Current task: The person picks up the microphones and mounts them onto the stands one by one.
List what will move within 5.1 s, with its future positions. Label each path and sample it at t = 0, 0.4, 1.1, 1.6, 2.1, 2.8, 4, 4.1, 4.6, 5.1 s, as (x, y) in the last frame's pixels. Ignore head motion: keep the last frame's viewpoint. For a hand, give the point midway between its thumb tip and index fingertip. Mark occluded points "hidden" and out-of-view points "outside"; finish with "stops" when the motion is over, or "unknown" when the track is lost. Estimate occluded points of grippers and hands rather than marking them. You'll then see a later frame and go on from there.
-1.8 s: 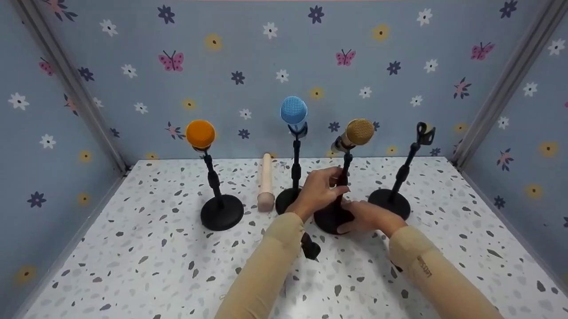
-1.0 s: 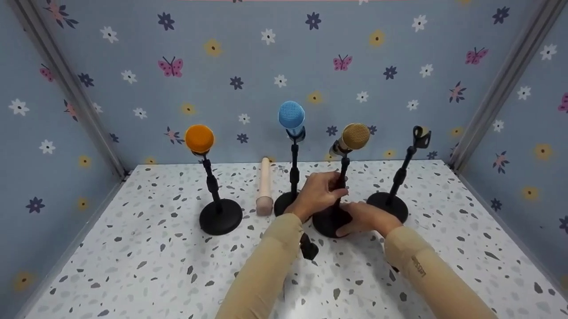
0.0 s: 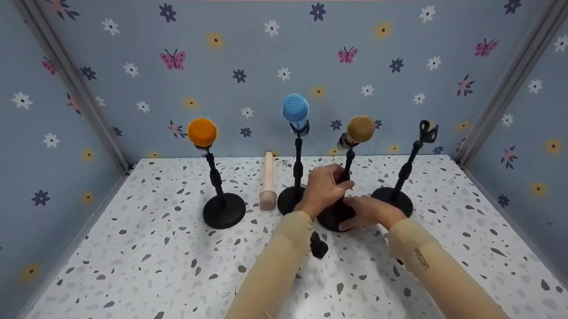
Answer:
black microphone stand: (343, 185) (343, 185) (343, 184) (343, 184) (343, 183) (344, 178) (339, 156) stops
gold microphone: (357, 133) (355, 133) (356, 131) (355, 131) (355, 131) (356, 128) (348, 106) stops
left hand: (343, 176) (344, 175) (323, 211) (319, 216) (320, 213) (312, 211) (301, 208) stops
right hand: (333, 212) (333, 212) (335, 217) (336, 216) (341, 222) (340, 218) (330, 187) (329, 186) (332, 181) (336, 185)

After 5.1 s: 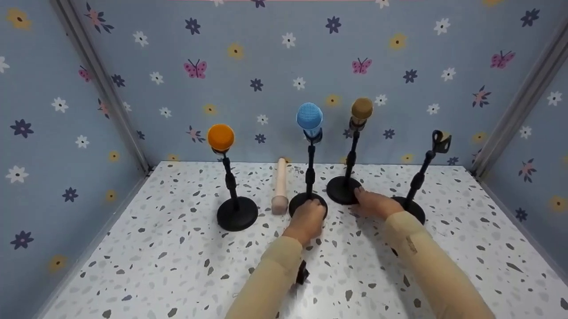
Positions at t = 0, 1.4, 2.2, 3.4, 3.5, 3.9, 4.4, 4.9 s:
pale pink microphone: (280, 187) (280, 187) (280, 187) (278, 195) (276, 198) (268, 210) (277, 210) (301, 209)
left hand: (314, 213) (345, 216) (252, 213) (236, 219) stops
right hand: (348, 192) (402, 208) (310, 207) (267, 193) (265, 196) (257, 207) (267, 208) (282, 204)

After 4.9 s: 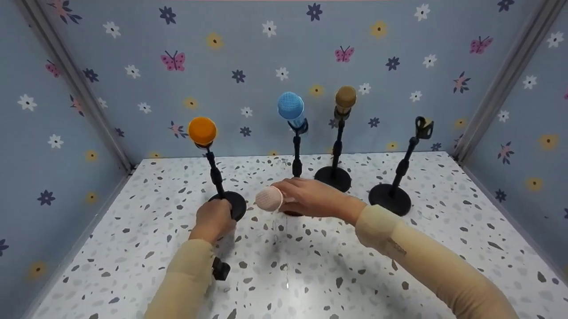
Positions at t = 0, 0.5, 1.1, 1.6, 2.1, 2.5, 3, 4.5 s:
pale pink microphone: (288, 200) (321, 202) (375, 193) (406, 192) (438, 209) (444, 214) (447, 219) (410, 207)
black microphone stand: (402, 168) (402, 168) (402, 168) (402, 168) (403, 167) (402, 168) (403, 169) (365, 184)
left hand: (225, 215) (241, 216) (312, 215) (371, 205) (386, 194) (391, 187) (388, 186) (357, 198)
right hand: (269, 196) (306, 199) (357, 187) (387, 185) (413, 198) (423, 208) (424, 211) (393, 206)

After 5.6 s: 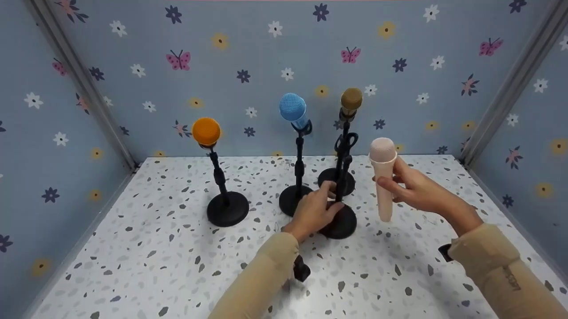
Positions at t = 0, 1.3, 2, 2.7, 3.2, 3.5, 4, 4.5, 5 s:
pale pink microphone: (384, 176) (412, 127) (432, 110) (397, 110) (383, 107) (370, 105) (365, 110) (371, 115) (368, 116)
left hand: (334, 190) (346, 163) (345, 166) (346, 163) (346, 166) stops
right hand: (371, 165) (390, 122) (417, 99) (379, 101) (361, 103) (350, 104) (347, 110) (352, 112) (349, 116)

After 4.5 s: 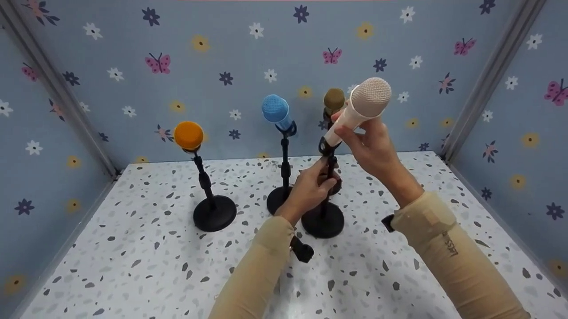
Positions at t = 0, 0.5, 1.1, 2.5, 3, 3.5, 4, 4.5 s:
pale pink microphone: (353, 115) (350, 117) (344, 125) (336, 134) stops
right hand: (334, 113) (331, 117) (324, 126) (325, 132) (326, 134) (347, 148) (329, 205) (322, 220)

